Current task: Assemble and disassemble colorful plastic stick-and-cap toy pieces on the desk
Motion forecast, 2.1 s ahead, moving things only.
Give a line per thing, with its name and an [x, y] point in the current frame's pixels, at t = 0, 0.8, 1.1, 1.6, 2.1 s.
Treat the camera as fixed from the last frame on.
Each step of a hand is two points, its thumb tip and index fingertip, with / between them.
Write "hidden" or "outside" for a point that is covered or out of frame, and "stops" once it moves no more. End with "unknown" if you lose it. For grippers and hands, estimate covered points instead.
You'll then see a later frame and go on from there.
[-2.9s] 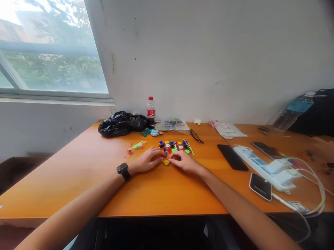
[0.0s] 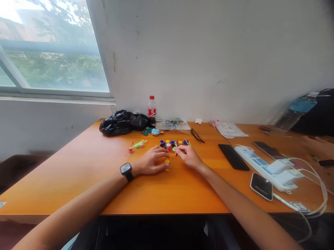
yellow plastic cap: [168, 162] [167, 164] [169, 163] [157, 153] [147, 144]
yellow plastic stick: hidden [172, 163] [172, 161] [171, 159] [148, 141]
left hand: [169, 166]/[172, 159] [166, 164]/[171, 163] [170, 166]/[169, 164] [169, 164]/[170, 166] [150, 147]/[149, 146]

